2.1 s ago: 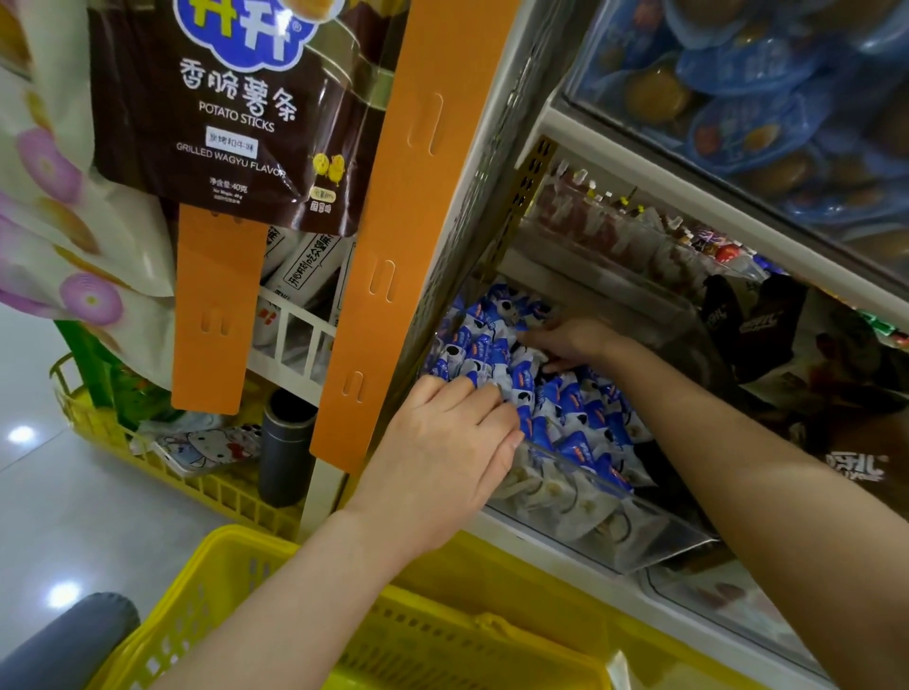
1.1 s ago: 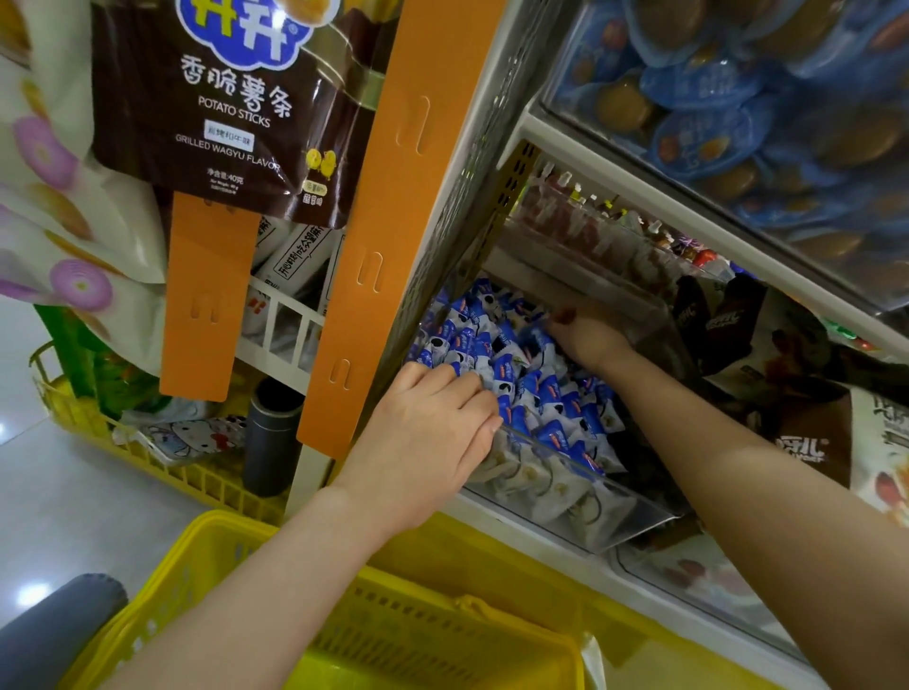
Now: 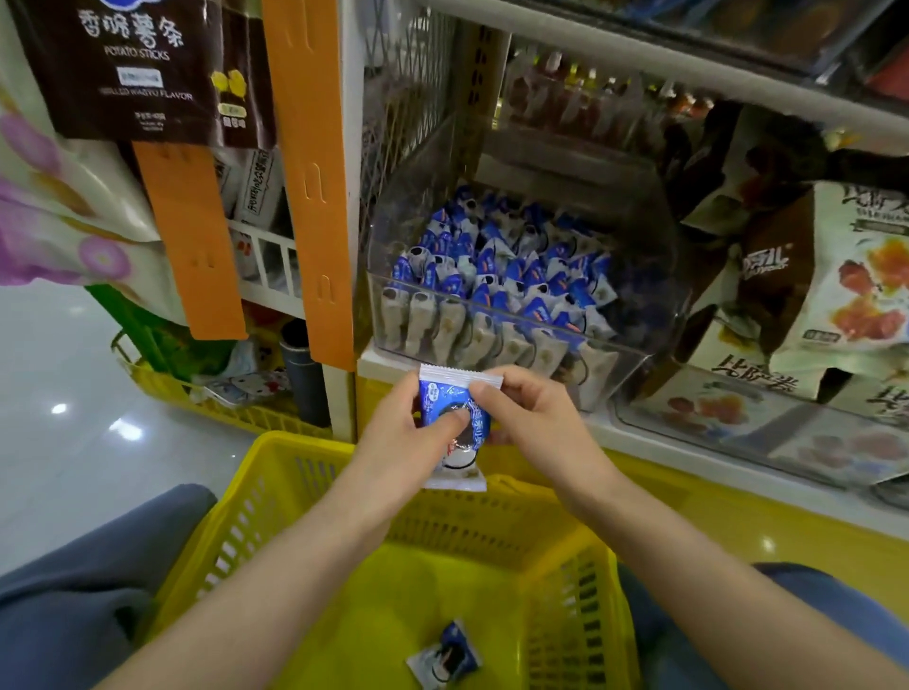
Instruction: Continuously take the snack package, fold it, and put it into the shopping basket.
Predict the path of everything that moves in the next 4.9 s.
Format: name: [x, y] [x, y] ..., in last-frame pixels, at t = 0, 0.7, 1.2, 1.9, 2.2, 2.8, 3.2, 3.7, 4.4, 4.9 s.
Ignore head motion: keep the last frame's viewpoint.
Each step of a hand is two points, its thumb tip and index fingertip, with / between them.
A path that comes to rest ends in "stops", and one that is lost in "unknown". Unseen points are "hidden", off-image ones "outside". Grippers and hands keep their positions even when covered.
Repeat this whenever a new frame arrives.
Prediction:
blue and white cookie snack packet: [454, 424] [476, 402] [467, 409] [478, 457] [488, 415] [456, 385] [474, 406] [467, 405] [466, 426] [454, 415]
left hand: [468, 400]/[471, 376] [484, 416]/[463, 392] [440, 369]/[457, 370] [464, 392]/[473, 411] [450, 385]/[450, 390] [446, 384]/[465, 368] [470, 399]/[467, 372] [455, 399]/[465, 382] [463, 398]/[463, 380] [440, 355]/[468, 392]
right hand: [468, 382]/[457, 392] [507, 370]/[502, 380] [455, 443]/[464, 392] [468, 406]/[476, 414] [504, 375]/[501, 379] [492, 378]/[484, 362] [484, 390]/[470, 390] [455, 413]/[449, 381] [464, 402]/[459, 405] [459, 405]/[446, 380]

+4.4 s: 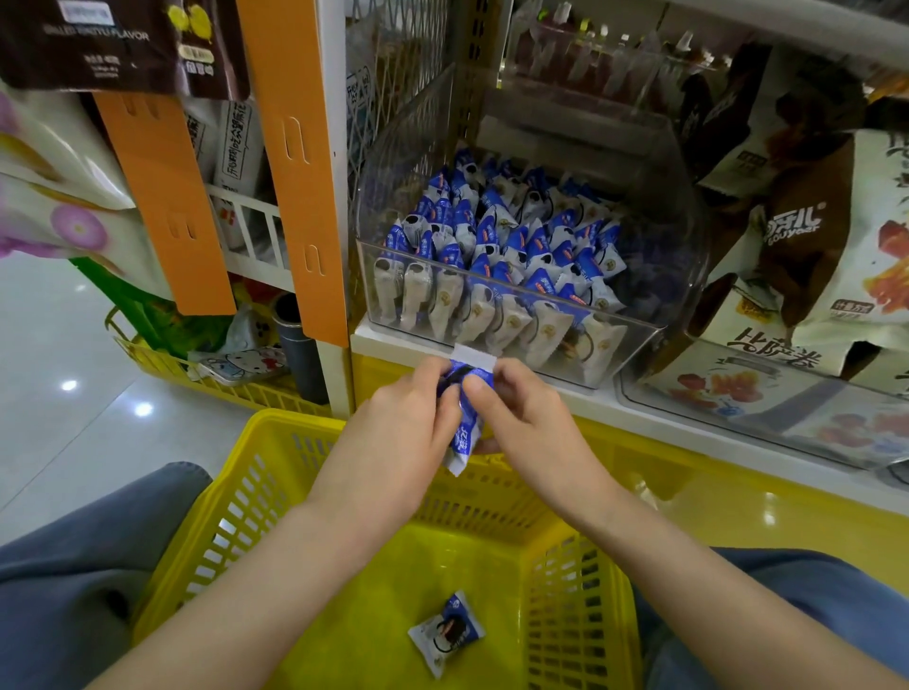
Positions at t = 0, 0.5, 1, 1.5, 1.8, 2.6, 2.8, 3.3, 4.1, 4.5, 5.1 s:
blue and white cookie snack packet: [463, 404] [450, 393] [450, 379] [470, 355] [572, 198] [521, 191] [516, 191] hidden hidden hidden hidden
left hand: [460, 375]/[460, 356] [435, 329]/[465, 369] [434, 344]/[448, 330] [457, 319]/[463, 311] [465, 242]/[471, 218] [450, 254]/[453, 278] [450, 254]/[454, 272] [450, 254]/[455, 267] [448, 254]/[456, 269] [452, 257]/[456, 273] [447, 224]/[442, 195]
right hand: [461, 379]/[455, 383] [455, 382]/[441, 356] [431, 428]/[454, 355] [459, 376]/[455, 347] [556, 216]/[554, 209] [510, 201]/[531, 181] [502, 193]/[519, 193] [490, 202]/[514, 211] [545, 210]/[570, 219] [543, 224]/[560, 225] [484, 200]/[508, 131]

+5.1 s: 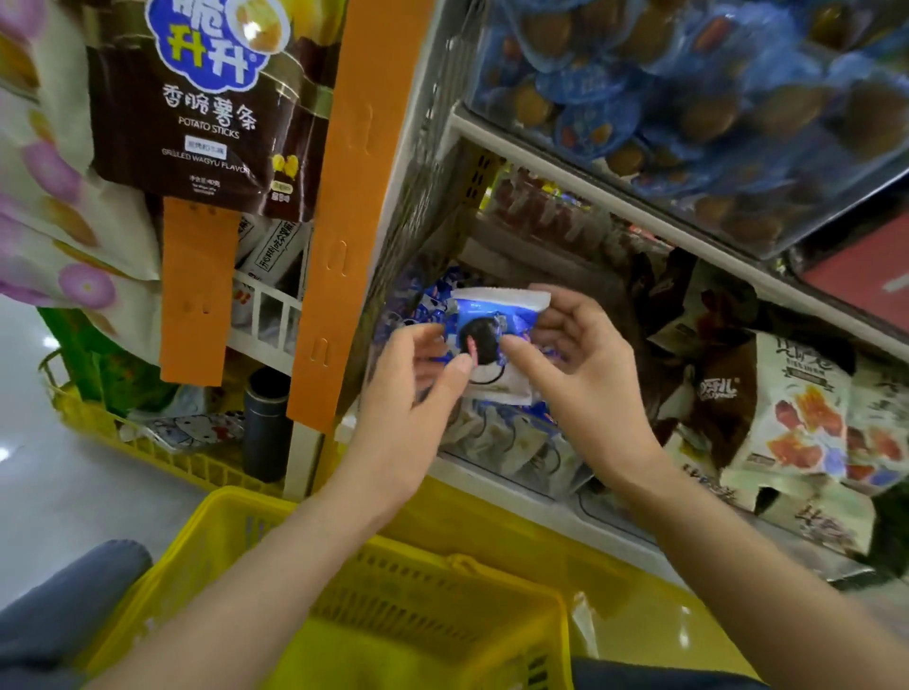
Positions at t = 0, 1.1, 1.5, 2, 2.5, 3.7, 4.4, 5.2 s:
blue and white cookie snack packet: [490, 341] [451, 541] [472, 479] [460, 508] [469, 532] [469, 493] [463, 503] [452, 517]
left hand: [467, 352]/[461, 325] [456, 478]/[453, 507] [472, 489]/[456, 469] [453, 459]/[463, 471] [467, 473]/[463, 505] [453, 481]/[470, 474] [468, 492]/[461, 439] [439, 473]/[451, 460]
right hand: [499, 338]/[524, 291] [462, 504]/[463, 498] [504, 473]/[500, 471] [437, 553]/[448, 484] [472, 495]/[475, 499] [486, 480]/[474, 471] [468, 494]/[474, 479] [444, 501]/[447, 487]

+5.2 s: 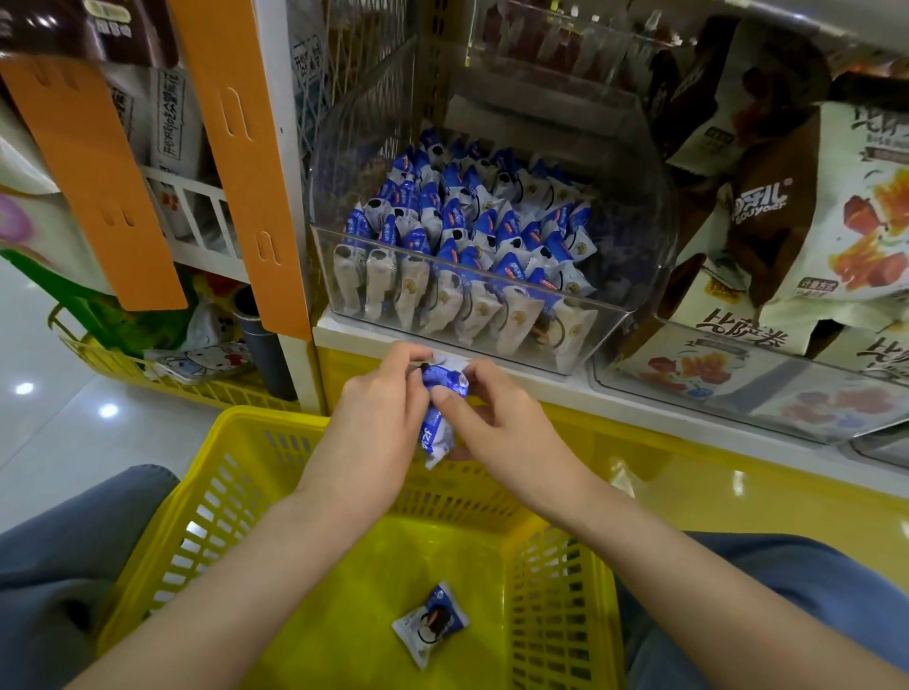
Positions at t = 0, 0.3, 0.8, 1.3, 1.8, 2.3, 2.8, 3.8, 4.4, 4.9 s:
blue and white cookie snack packet: [440, 407] [453, 397] [431, 377] [442, 375] [463, 342] [539, 142] [505, 178] hidden hidden hidden
left hand: [419, 363]/[433, 348] [426, 382]/[433, 351] [415, 316]/[451, 337] [415, 329]/[438, 335] [424, 254]/[442, 285] [420, 245]/[423, 270] [414, 240]/[424, 262] [419, 243]/[425, 257] [424, 246]/[433, 262] [419, 236]/[437, 235]
right hand: [427, 391]/[433, 377] [447, 386]/[440, 358] [436, 381]/[426, 319] [407, 423]/[428, 361] [472, 352]/[449, 334] [544, 131]/[549, 150] [494, 183]/[514, 180] [553, 174]/[565, 186] [536, 209]/[551, 211] [518, 111]/[506, 107]

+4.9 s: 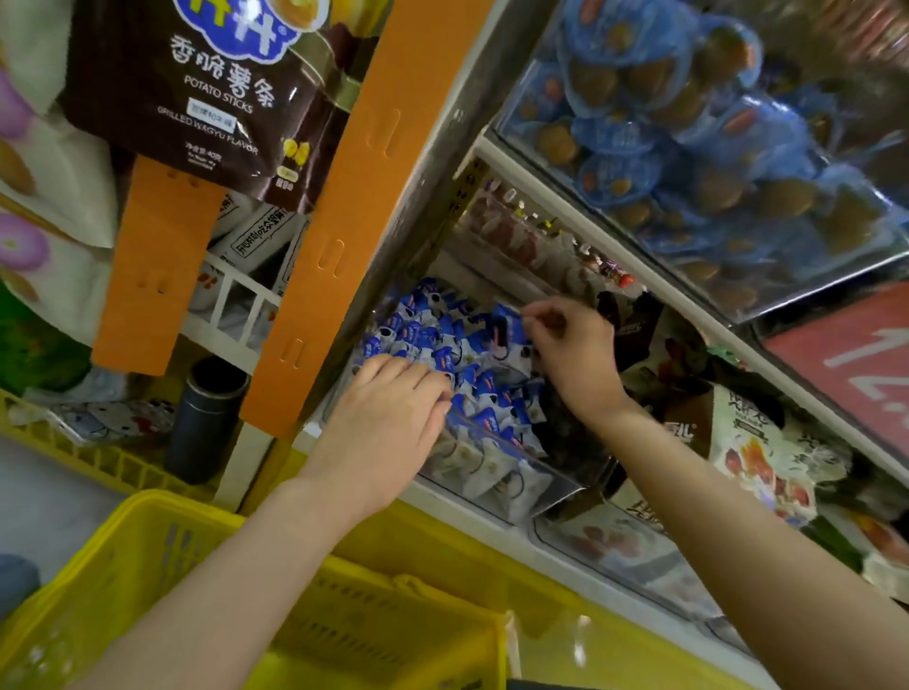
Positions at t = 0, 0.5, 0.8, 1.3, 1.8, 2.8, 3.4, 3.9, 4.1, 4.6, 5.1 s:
blue and white cookie snack packet: [508, 339] [489, 428] [446, 492] [422, 546] [416, 571] [418, 547] [414, 572] [441, 511] [415, 508] [420, 533] [420, 535]
left hand: [452, 393]/[455, 389] [485, 465]/[475, 402] [460, 499]/[459, 469] [441, 528]/[425, 512] [421, 500]/[419, 515] [402, 488]/[415, 513] [418, 502]/[421, 528] [403, 508]/[400, 527] [387, 473]/[410, 513] [411, 514]/[433, 513] [423, 544]/[425, 482]
right hand: [528, 314]/[519, 306] [526, 413]/[526, 403] [485, 446]/[479, 433] [437, 499]/[433, 507] [427, 523]/[432, 522] [411, 545]/[411, 520] [428, 516]/[425, 525] [477, 491]/[472, 495] [442, 534]/[435, 532] [439, 515]/[421, 515] [427, 530]/[428, 515]

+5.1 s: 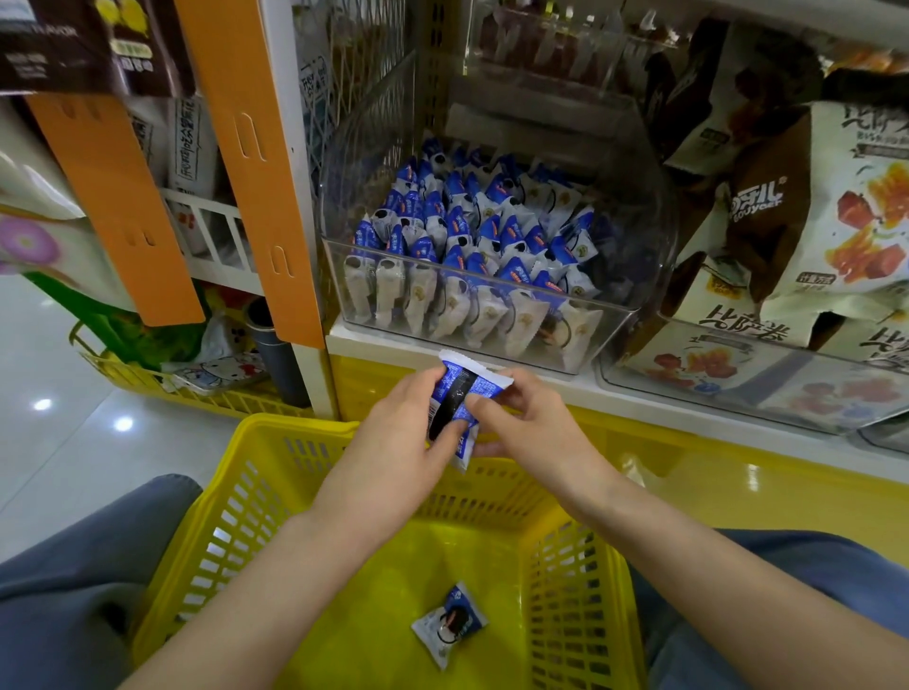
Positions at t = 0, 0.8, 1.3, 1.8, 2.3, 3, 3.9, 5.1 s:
blue and white cookie snack packet: [460, 403] [455, 404] [462, 384] [439, 375] [458, 351] [545, 152] [529, 189] hidden
left hand: [464, 410]/[453, 352] [428, 386]/[436, 392] [431, 380]/[445, 348] [409, 342]/[449, 352] [450, 351]/[461, 321] [444, 254]/[437, 271] [434, 250]/[439, 268] [441, 251]/[458, 263]
right hand: [465, 397]/[467, 383] [441, 402]/[457, 379] [448, 393]/[457, 365] [435, 393]/[443, 327] [462, 364]/[473, 324] [548, 146]/[564, 133] [510, 194]/[524, 200] [574, 223]/[564, 211]

